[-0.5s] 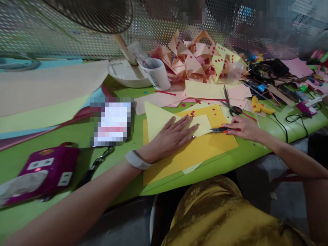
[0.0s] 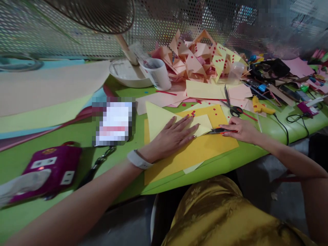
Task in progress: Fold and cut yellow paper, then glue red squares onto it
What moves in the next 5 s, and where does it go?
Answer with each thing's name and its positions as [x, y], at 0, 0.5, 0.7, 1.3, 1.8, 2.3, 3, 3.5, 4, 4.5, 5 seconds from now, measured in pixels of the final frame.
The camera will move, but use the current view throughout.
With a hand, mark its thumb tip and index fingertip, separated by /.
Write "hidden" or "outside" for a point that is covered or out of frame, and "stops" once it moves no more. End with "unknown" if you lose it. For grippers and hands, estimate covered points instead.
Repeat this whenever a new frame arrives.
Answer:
orange and black utility knife: [220, 131] [219, 128] [222, 125] [220, 128] [219, 130] [217, 133] [221, 131] [220, 132] [210, 133] [208, 134] [206, 135]
pale yellow folded paper triangle: [168, 122] [169, 122] [174, 118] [176, 118] [177, 118] stops
left hand: [193, 137]/[199, 125] [195, 137]/[200, 122] [199, 133]/[203, 119] [187, 145]/[194, 126] stops
right hand: [225, 135]/[220, 127] [224, 133]/[219, 123] [226, 130]/[221, 121] [221, 132]/[218, 123] [219, 134]/[220, 127] [221, 136]/[223, 131] [222, 135]/[224, 129] [221, 135]/[223, 131] [211, 136]/[212, 131] [211, 138]/[212, 132] [209, 139]/[211, 134]

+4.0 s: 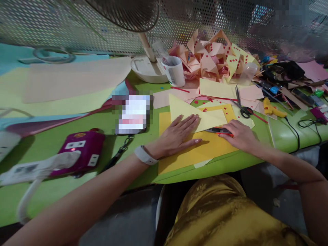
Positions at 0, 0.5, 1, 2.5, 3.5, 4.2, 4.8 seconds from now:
orange and black utility knife: [220, 131] [217, 132] [216, 133] [204, 134] [220, 116] [244, 109] [244, 109]
pale yellow folded paper triangle: [190, 115] [190, 115] [190, 116] [191, 117] [191, 118] [192, 117] [178, 119]
left hand: [200, 141]/[202, 118] [200, 141]/[202, 119] [192, 129]/[198, 116] [183, 124]/[189, 114] [189, 134]/[189, 114] [186, 128]/[189, 119] [179, 118]/[179, 95]
right hand: [220, 134]/[221, 129] [220, 136]/[221, 131] [218, 137]/[220, 132] [209, 139]/[212, 133] [224, 122]/[224, 116] [218, 115]/[222, 116] [206, 121]/[205, 123]

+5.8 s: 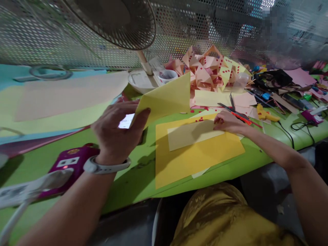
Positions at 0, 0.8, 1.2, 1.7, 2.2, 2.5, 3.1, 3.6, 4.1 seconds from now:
pale yellow folded paper triangle: [167, 99] [168, 99] [183, 117] [200, 132] [202, 134] stops
pale yellow paper strip: [195, 133] [210, 102] [229, 94] [227, 96] stops
left hand: [148, 111]/[147, 111] [151, 113]/[149, 113] [167, 124]/[170, 124] [185, 145]/[197, 142] [195, 150]/[199, 148] [196, 147]/[198, 149] [190, 143]/[179, 148] [193, 143]/[185, 147] [193, 143]/[183, 146]
right hand: [214, 129]/[215, 123] [228, 106]/[230, 106] [246, 97]/[247, 94] [216, 144]/[215, 136] [218, 141]/[217, 143] [210, 147]/[212, 146] [210, 145]/[215, 143] stops

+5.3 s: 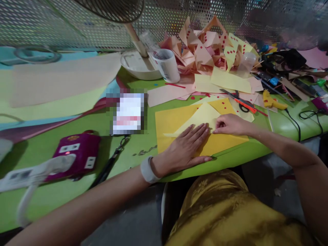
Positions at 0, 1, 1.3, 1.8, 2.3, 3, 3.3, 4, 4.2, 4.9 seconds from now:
left hand: [210, 162]/[211, 131] [209, 161]/[212, 131] [209, 161]/[211, 131] [210, 161]/[211, 131] [202, 164]/[200, 132] [196, 155]/[190, 126] [217, 150]/[212, 123] stops
right hand: [213, 133]/[218, 132] [237, 124]/[241, 126] [212, 146]/[210, 126] [210, 157]/[208, 129] [217, 156]/[213, 126] unknown

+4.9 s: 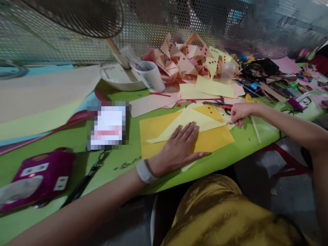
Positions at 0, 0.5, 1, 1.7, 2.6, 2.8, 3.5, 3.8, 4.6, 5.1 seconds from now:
left hand: [204, 156]/[199, 128] [203, 148]/[198, 128] [204, 134]/[189, 141] [170, 142]/[150, 154] [175, 130]/[176, 130] [177, 136]/[178, 126] [174, 127]/[175, 131] [180, 133]/[186, 124] [191, 145]/[189, 126] [190, 145]/[188, 128]
right hand: [226, 126]/[234, 123] [198, 134]/[207, 133] [198, 135]/[207, 133] [198, 135]/[208, 132] [207, 128]/[203, 129] [206, 129]/[203, 129] [201, 125]/[204, 125] [202, 123]/[204, 124] [201, 139]/[196, 124] [201, 139]/[195, 126]

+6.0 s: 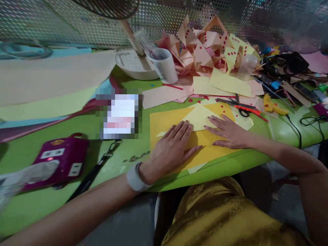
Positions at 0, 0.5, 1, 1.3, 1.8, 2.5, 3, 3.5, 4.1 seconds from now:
left hand: [200, 147]/[194, 127] [204, 148]/[200, 129] [205, 150]/[197, 129] [202, 151]/[195, 129] [186, 154]/[177, 129] [197, 128]/[191, 122] [211, 140]/[212, 121] stops
right hand: [213, 145]/[204, 127] [215, 144]/[205, 127] [214, 144]/[206, 125] [217, 146]/[209, 122] [226, 143]/[220, 118] [227, 143]/[221, 119] [228, 143]/[222, 118] [219, 126]/[225, 128] [209, 130]/[219, 132]

